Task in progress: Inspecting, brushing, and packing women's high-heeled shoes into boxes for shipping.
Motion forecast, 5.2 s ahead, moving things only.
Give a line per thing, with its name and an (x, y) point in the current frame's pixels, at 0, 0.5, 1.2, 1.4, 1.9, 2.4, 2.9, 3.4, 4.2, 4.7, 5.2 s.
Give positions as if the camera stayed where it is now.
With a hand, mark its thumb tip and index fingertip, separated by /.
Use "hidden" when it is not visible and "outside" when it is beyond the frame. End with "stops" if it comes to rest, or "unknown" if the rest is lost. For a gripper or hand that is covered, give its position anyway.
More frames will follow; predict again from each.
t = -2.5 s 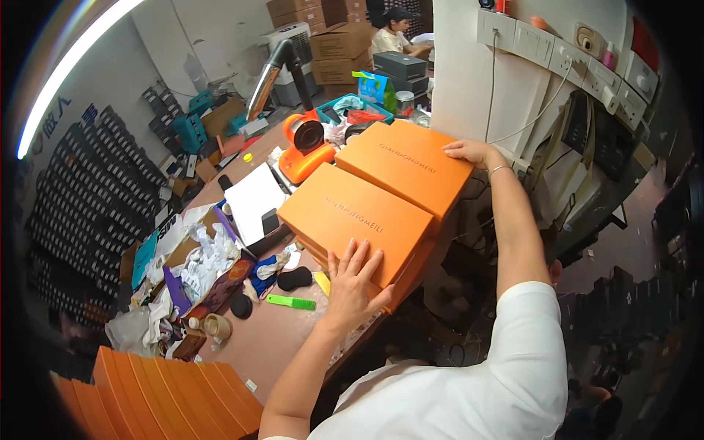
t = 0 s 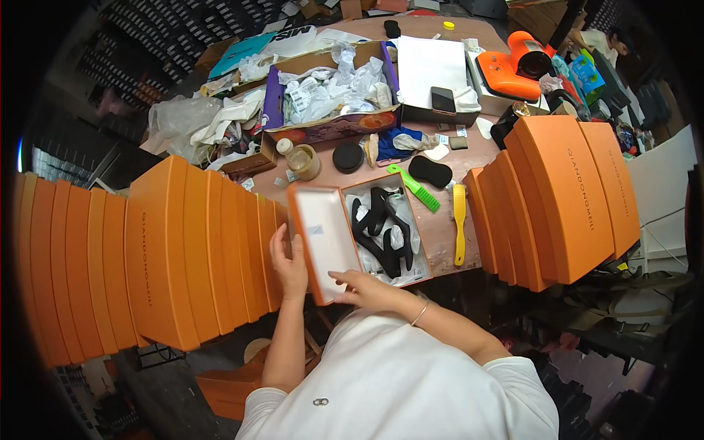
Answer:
orange shoebox lid with white interior: (321, 242) (289, 234) stops
black high-heeled sandal: (394, 225) (393, 220) (356, 234) (348, 232) (324, 195) (297, 188) (324, 201) (315, 223) (341, 224) (327, 230) (340, 252)
yellow brush: (459, 222) (459, 222) (459, 222) (454, 216) (385, 228) (344, 244) (304, 230) (363, 161) (362, 171) (446, 204) (427, 200)
black oval sponge: (430, 170) (430, 170) (430, 170) (430, 170) (430, 170) (430, 170) (430, 170) (430, 170) (430, 170) (430, 170) (415, 170)
crumpled printed paper wad: hidden hidden (398, 222) (378, 214) stops
left hand: (296, 237)/(288, 228) (358, 244)/(358, 238) (345, 237)/(357, 235) (327, 230)/(351, 226) (318, 202)/(334, 204) (294, 202)/(314, 205) (327, 230)/(331, 224) (314, 229)/(321, 216) (347, 253)/(340, 241) (320, 218)/(321, 207) (326, 252)/(342, 240)
right hand: (340, 299)/(337, 272) (397, 217)/(395, 209) (402, 219)/(405, 220) (443, 218)/(456, 197) (418, 247)/(408, 229) (391, 256)/(378, 234) (372, 237)/(359, 215) (391, 207)/(387, 182) (413, 220)/(396, 201) (453, 226)/(462, 213) (424, 182)/(422, 166)

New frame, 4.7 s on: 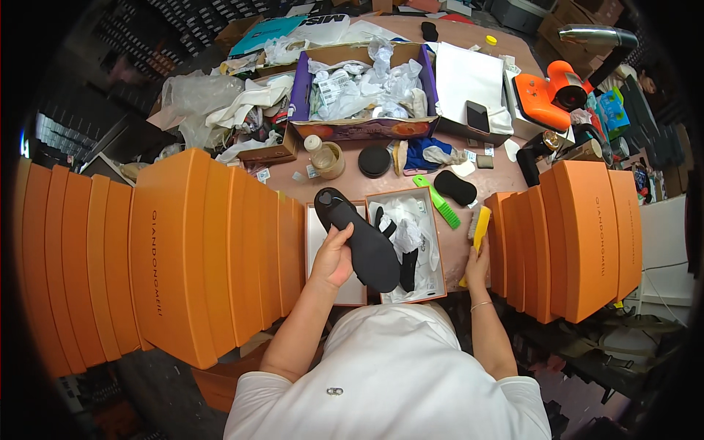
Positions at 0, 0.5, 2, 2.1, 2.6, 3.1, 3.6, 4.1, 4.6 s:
black high-heeled sandal: (359, 240) (371, 266) (349, 243) (362, 256) (340, 239) (349, 245) (368, 255) (329, 217) (340, 234)
black high-heeled sandal: (405, 264) (405, 264) (405, 264) (405, 264) (405, 264) (405, 264) (405, 264) (386, 246) (393, 246)
black oval sponge: (455, 187) (444, 180) (375, 262) (365, 220) (359, 271) (421, 217) (390, 224) (465, 201) (465, 201)
left hand: (351, 224)/(352, 211) (354, 261)/(370, 249) (325, 224)/(360, 222) (332, 233)/(367, 221) (309, 227)/(349, 222) (345, 220)/(362, 226) (377, 264)/(384, 260) (342, 241)/(335, 233) (402, 257)/(407, 251)
right hand: (472, 245)/(483, 233) (450, 196)/(452, 180) (370, 276)/(364, 265) (361, 230)/(360, 220) (365, 289)/(354, 279) (430, 224)/(427, 206) (395, 241)/(382, 222) (397, 272)/(405, 259) (402, 278)/(392, 270)

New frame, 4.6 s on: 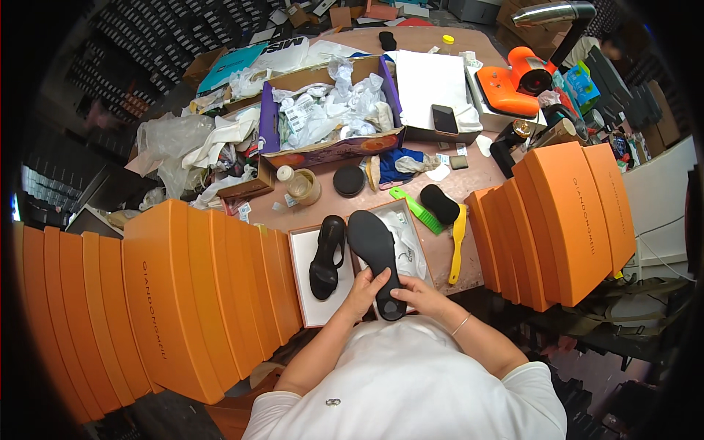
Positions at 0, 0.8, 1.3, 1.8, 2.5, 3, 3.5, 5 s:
black high-heeled sandal: (377, 262) (371, 273) (384, 272) (393, 280) (352, 238) (369, 229) (388, 257) (374, 281)
black oval sponge: (439, 203) (350, 171) (373, 225) (394, 282) (385, 278) (393, 259) (419, 205) (426, 185)
left hand: (387, 271)/(392, 265) (389, 292)/(387, 280) (403, 304)/(399, 293) (374, 291)/(395, 290) (334, 227)/(362, 231) (350, 227)/(382, 238) (383, 253)/(390, 267) (360, 265)/(367, 271)
right hand: (390, 292)/(380, 285) (357, 187)/(347, 168) (379, 236)/(382, 228) (393, 304)/(389, 294) (394, 289)/(387, 278) (397, 281)/(388, 265) (421, 223)/(422, 201) (390, 253)/(403, 231)

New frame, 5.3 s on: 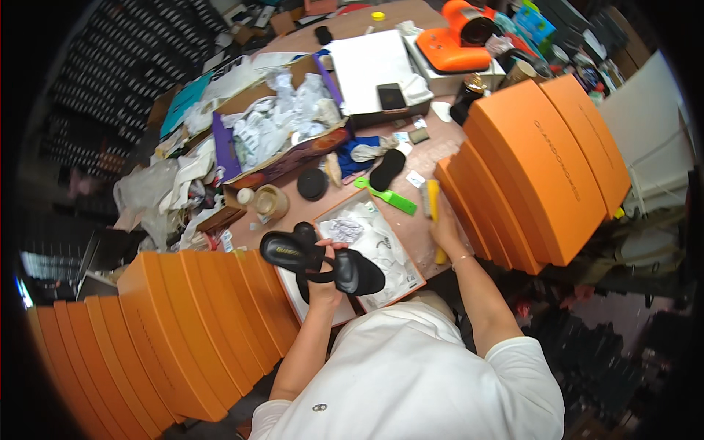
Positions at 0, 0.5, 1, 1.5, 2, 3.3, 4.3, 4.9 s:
black high-heeled sandal: (305, 235) (305, 235) (305, 235) (305, 235) (305, 235) (326, 278) (325, 290) (323, 281)
black high-heeled sandal: (324, 264) (318, 251) (297, 287) (332, 278) (350, 277) (443, 225) stops
yellow brush: (433, 211) (409, 220) (415, 199) stops
crumpled printed paper wad: (342, 230) (342, 230) (342, 230) (342, 230) (342, 230) (338, 280) (333, 302) hidden
crumpled white paper wad: (368, 242) (368, 242) (368, 242) (334, 266) (345, 308) (446, 250) stops
left hand: (327, 246)/(332, 242) (311, 231)/(328, 234) (289, 274)/(305, 275) (312, 273)/(322, 261) (332, 263)/(351, 260) (314, 266)/(325, 262) (313, 276)/(329, 274) (315, 269)/(330, 267)
right hand: (431, 221)/(442, 193) (417, 227)/(405, 207) (374, 255)/(366, 224) (334, 271)/(339, 252) (355, 314)/(352, 296) (343, 284)/(333, 269) (352, 316)/(338, 305) (332, 330)/(324, 308)

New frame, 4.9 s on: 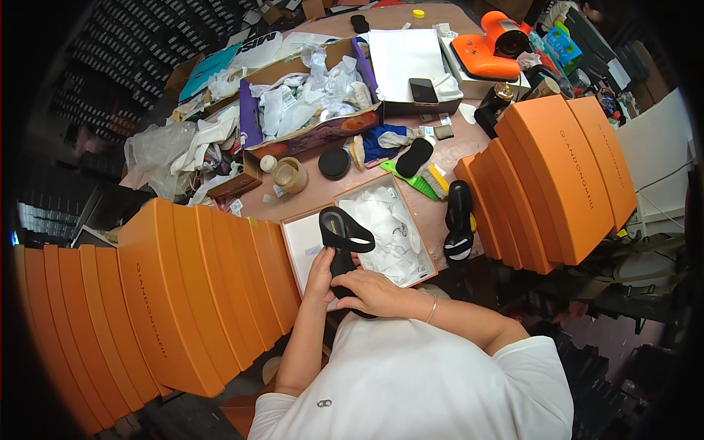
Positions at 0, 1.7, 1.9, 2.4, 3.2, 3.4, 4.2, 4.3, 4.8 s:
black high-heeled sandal: (344, 255) (428, 318) (406, 318) (387, 273) (358, 293) (357, 282) (302, 282) (302, 282) hidden
white dust bag with logo: (385, 229) (377, 222) (373, 228) (335, 238) (312, 249) (328, 244) (308, 263) (313, 255) (313, 255)
left hand: (331, 245)/(346, 246) (369, 232)/(371, 224) (343, 245)/(343, 234) (339, 267)/(332, 268) (336, 285)/(338, 277) (318, 292)/(318, 284) (306, 308)/(299, 299) (324, 309)/(321, 302) (361, 263)/(352, 248)
right hand: (342, 309)/(336, 286) (454, 324)/(431, 303) (419, 320)/(405, 303) (396, 288)/(401, 262) (349, 267)/(345, 267) (359, 251)/(349, 254) (352, 279)/(345, 264) (373, 240)/(373, 231) (376, 271)/(381, 263)

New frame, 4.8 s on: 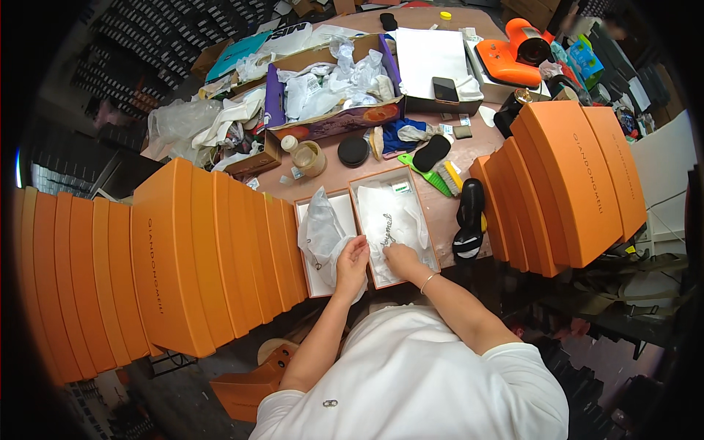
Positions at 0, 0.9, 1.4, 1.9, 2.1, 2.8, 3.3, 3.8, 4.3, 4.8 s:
black high-heeled sandal: (470, 219) (470, 219) (464, 213) (397, 251) (420, 247) (461, 311) (441, 298) (437, 292) hidden hidden
crumpled white paper wad: (468, 245) (468, 245) (468, 245) (406, 209) hidden hidden hidden hidden hidden hidden
white dust bag with logo: (392, 225) (399, 251) (394, 254) (363, 260) (363, 260) (393, 265) (417, 305) (411, 290) (427, 244) (462, 215)
left hand: (368, 250)/(361, 236) (362, 272)/(368, 256) (379, 285)/(383, 266) (380, 253)/(398, 244) (414, 256)/(400, 228) (370, 281)/(374, 265) (399, 284)/(393, 281) (395, 256)/(393, 249) (438, 318)/(450, 312) (390, 246)/(389, 226)
right hand: (383, 262)/(389, 255) (402, 257)/(404, 235) (462, 213)/(481, 184) (434, 273)/(428, 239) (430, 281)/(444, 233) (484, 340)/(467, 302) (450, 332)/(443, 306) (463, 288)/(435, 279) (425, 259)/(421, 240) (456, 207)/(455, 198)

